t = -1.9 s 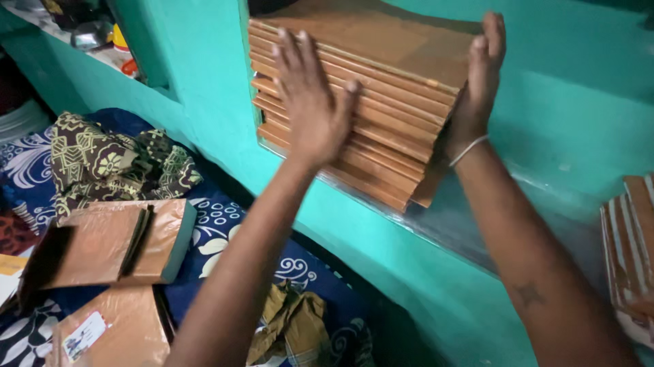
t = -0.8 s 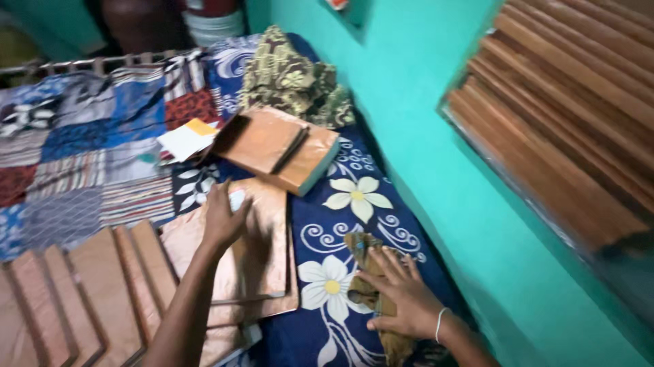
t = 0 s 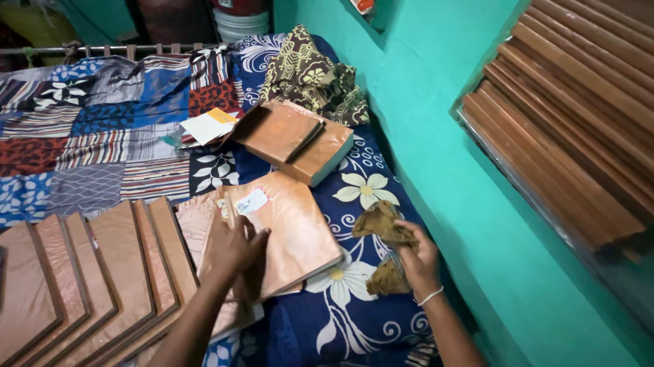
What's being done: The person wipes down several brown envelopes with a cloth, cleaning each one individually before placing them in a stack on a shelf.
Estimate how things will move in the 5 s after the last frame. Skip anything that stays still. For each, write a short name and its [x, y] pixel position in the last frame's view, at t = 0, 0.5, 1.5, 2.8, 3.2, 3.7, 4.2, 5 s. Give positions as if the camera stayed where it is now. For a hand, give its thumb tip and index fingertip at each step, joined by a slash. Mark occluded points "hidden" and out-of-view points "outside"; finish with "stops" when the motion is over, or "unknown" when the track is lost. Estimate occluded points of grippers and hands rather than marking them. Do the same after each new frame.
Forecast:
olive-brown cloth: [386, 245] [402, 244] [345, 249] [382, 200] [316, 218] [315, 284] [359, 236] [392, 209]
brown paper-covered book with a pink-edged label: [286, 232] [330, 229] [389, 231] [361, 250] [359, 245] [355, 253] [356, 247] [356, 254]
left hand: [268, 229]/[246, 225] [274, 212]/[256, 192] [322, 209]/[312, 201] [296, 229]/[296, 221] [289, 226]/[291, 216] [280, 225]/[285, 214] [279, 223]/[283, 214] [283, 224]/[287, 224]
right hand: [398, 244]/[395, 222] [404, 241]/[410, 222] [333, 272]/[346, 234] [381, 204]/[389, 184] [307, 232]/[312, 203] [320, 309]/[312, 272] [357, 259]/[364, 227] [392, 218]/[402, 196]

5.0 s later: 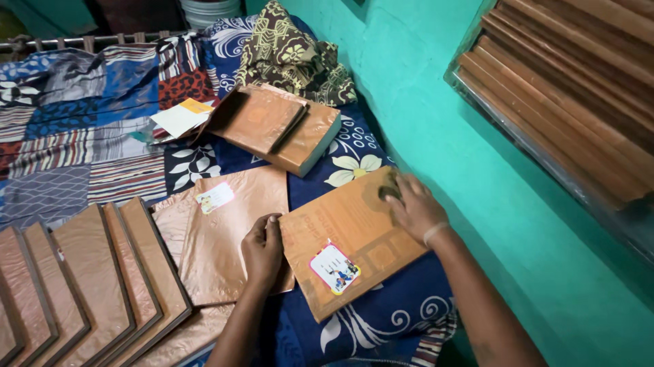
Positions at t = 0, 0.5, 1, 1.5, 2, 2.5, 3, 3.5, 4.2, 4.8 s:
olive-brown cloth: [390, 190] [349, 281] [447, 233] [389, 184] [307, 266] [387, 178] [303, 258] [368, 176] [281, 251] [392, 181]
brown paper-covered book with a pink-edged label: [356, 241] [361, 238] [375, 242] [371, 249] [386, 237] [371, 249] [386, 236] [371, 251] [379, 233] [371, 240]
left hand: [273, 218]/[278, 217] [309, 232]/[294, 207] [330, 258]/[325, 229] [326, 259]/[324, 236] [320, 260]/[315, 233] [319, 252]/[317, 230] [312, 256]/[310, 233] [316, 253]/[313, 226] [310, 250]/[302, 234] [308, 234]/[297, 231]
right hand: [390, 200]/[399, 176] [352, 289]/[344, 261] [441, 243]/[450, 220] [391, 182]/[399, 179] [324, 272]/[311, 247] [398, 175]/[399, 177] [312, 269]/[312, 239] [380, 174]/[383, 181] [289, 257]/[293, 238] [399, 176]/[402, 163]

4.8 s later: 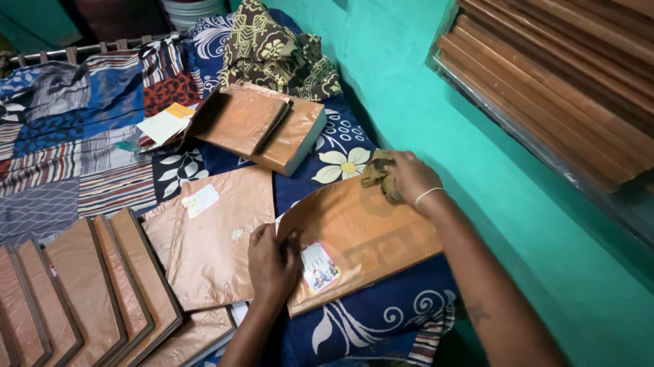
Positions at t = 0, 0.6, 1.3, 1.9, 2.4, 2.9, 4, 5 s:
olive-brown cloth: [380, 175] [436, 248] [280, 271] [347, 184] [262, 232] [324, 291] [439, 213] [365, 194]
brown paper-covered book with a pink-edged label: [360, 236] [353, 238] [346, 228] [338, 240] [351, 230] [346, 231] [339, 175] [325, 228]
left hand: [295, 235]/[284, 232] [291, 236]/[274, 220] [258, 238]/[250, 218] [259, 235]/[255, 216] [231, 236]/[247, 219] [274, 241]/[259, 220] [278, 208]/[273, 202] [276, 249]/[277, 236]
right hand: [386, 170]/[389, 156] [440, 248]/[435, 224] [288, 311]/[283, 275] [345, 202]/[351, 172] [265, 273]/[250, 240] [347, 315]/[331, 294] [436, 209]/[450, 196] [358, 226]/[364, 190]

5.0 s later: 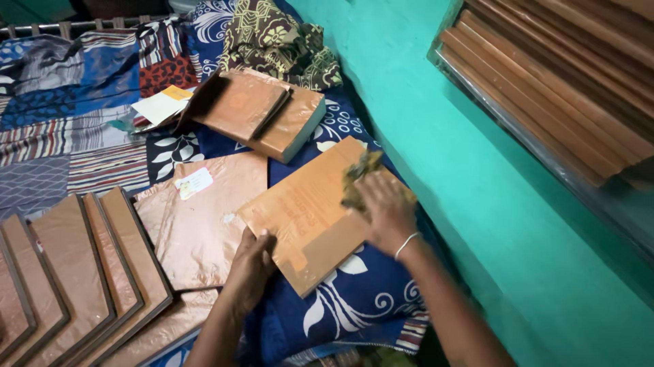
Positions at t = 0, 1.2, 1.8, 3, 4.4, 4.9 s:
olive-brown cloth: [360, 181] [300, 209] [335, 159] [283, 198] [341, 156] [388, 195]
left hand: [269, 233]/[270, 221] [252, 208]/[252, 199] [251, 212]/[234, 193] [232, 211]/[227, 194] [249, 212]/[246, 200] [249, 210]/[234, 197]
right hand: [352, 213]/[359, 178] [298, 231]/[298, 202] [305, 170]/[308, 155] [256, 219]/[253, 190] [349, 168]/[348, 139] [396, 208]/[392, 182]

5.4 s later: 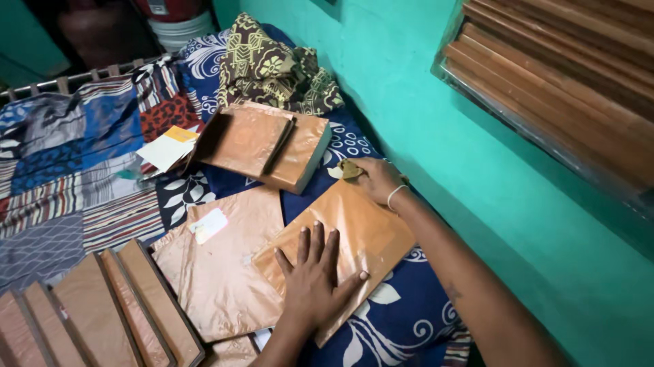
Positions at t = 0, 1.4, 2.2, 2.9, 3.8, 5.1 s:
olive-brown cloth: [352, 170] [455, 240] [486, 213] [299, 271] [288, 271] [299, 290]
brown paper-covered book with a pink-edged label: [339, 250] [353, 257] [352, 224] [356, 210] [352, 215] [352, 222]
left hand: [364, 274]/[330, 230] [332, 356]/[337, 310] [328, 270]/[323, 259] [315, 275]/[318, 269] [318, 278]/[315, 264] [332, 292]/[335, 292]
right hand: [355, 178]/[348, 158] [448, 260]/[451, 235] [485, 224]/[492, 197] [314, 294]/[298, 264] [305, 288]/[293, 263] [313, 290]/[325, 282]

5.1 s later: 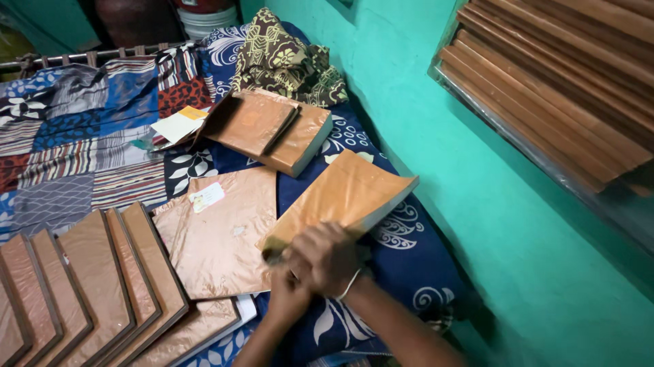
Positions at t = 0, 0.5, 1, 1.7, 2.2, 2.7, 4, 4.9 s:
olive-brown cloth: [278, 251] [371, 187] [300, 262] [270, 221] [277, 253] [303, 228] [343, 291] [323, 269]
brown paper-covered book with a pink-edged label: [339, 206] [329, 225] [344, 220] [346, 226] [352, 223] [377, 231] [389, 230] [387, 229]
left hand: [313, 268]/[316, 269] [320, 274]/[314, 239] [275, 242]/[270, 223] [232, 232]/[228, 217] [263, 252]/[245, 229] [298, 221]/[280, 203] [339, 263]/[326, 269] [328, 233]/[303, 207]
right hand: [290, 252]/[302, 248] [376, 193]/[376, 175] [309, 285]/[302, 251] [267, 240]/[269, 207] [291, 214]/[288, 201] [333, 173]/[343, 188] [381, 159]/[382, 172] [363, 170]/[369, 175]

